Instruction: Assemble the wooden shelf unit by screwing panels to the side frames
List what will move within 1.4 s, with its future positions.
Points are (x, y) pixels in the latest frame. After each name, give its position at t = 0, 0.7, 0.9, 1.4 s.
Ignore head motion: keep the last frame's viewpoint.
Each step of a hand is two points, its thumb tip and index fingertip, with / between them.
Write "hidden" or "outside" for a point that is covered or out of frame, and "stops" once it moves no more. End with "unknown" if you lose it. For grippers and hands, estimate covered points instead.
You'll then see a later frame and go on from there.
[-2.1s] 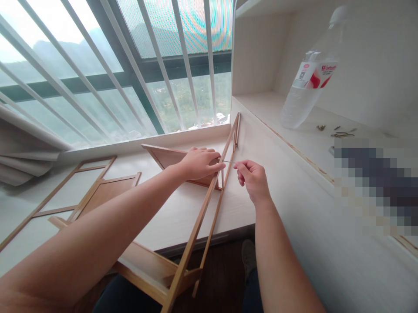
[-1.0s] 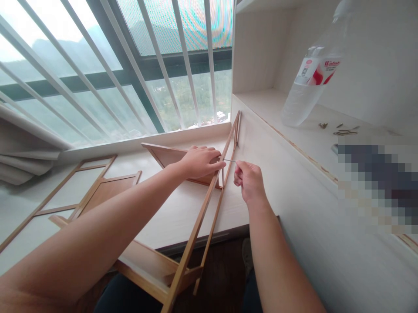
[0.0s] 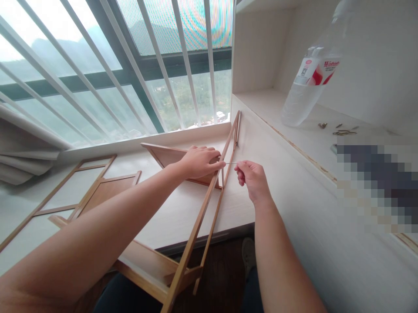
left hand: (227, 163)/(214, 165) (226, 163)/(211, 165) (227, 162)/(212, 164) (220, 154)/(217, 155)

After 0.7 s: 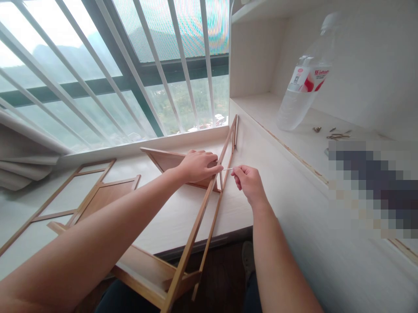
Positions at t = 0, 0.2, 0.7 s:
left hand: (224, 167)/(210, 169) (224, 166)/(211, 168) (218, 158)/(215, 159)

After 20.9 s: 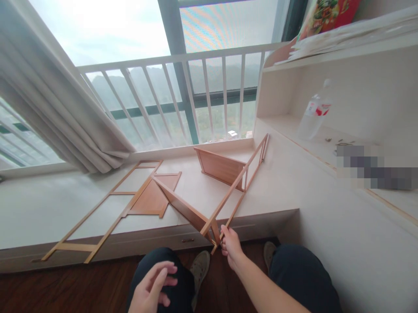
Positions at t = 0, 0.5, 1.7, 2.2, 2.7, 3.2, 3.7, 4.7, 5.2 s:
wooden side frame with attached shelf panels: (230, 191) (231, 189) (216, 191) (214, 190) (214, 189) (214, 193) (214, 191) stops
right hand: (221, 223)/(223, 233) (220, 228)/(221, 236) (208, 218)/(208, 226) (199, 222)/(200, 230) (208, 217)/(214, 226) (209, 227)/(213, 233) (227, 208)/(227, 206) (229, 217)/(227, 210) (233, 220)/(230, 214)

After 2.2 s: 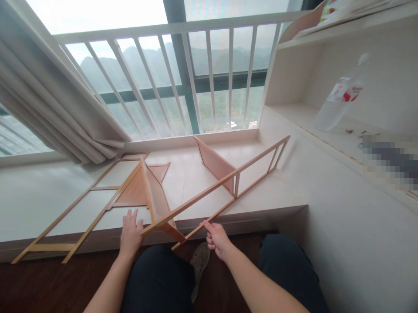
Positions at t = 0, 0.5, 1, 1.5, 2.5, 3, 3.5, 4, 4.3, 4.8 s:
left hand: (138, 222)/(137, 213) (195, 252)/(197, 252) (190, 236)/(193, 238) (189, 230)/(192, 232) (182, 219)/(185, 222) (184, 215)/(189, 221) (241, 263)/(232, 265) (257, 260)/(250, 262) (257, 256)/(250, 255) (259, 252)/(256, 256)
right hand: (202, 217)/(203, 225) (211, 213)/(217, 221) (212, 223)/(217, 229) (231, 203)/(231, 200) (233, 212)/(231, 205) (238, 216)/(234, 209) (334, 171)/(325, 172) (371, 134)/(368, 132) (363, 137)/(369, 131) (376, 121)/(384, 118)

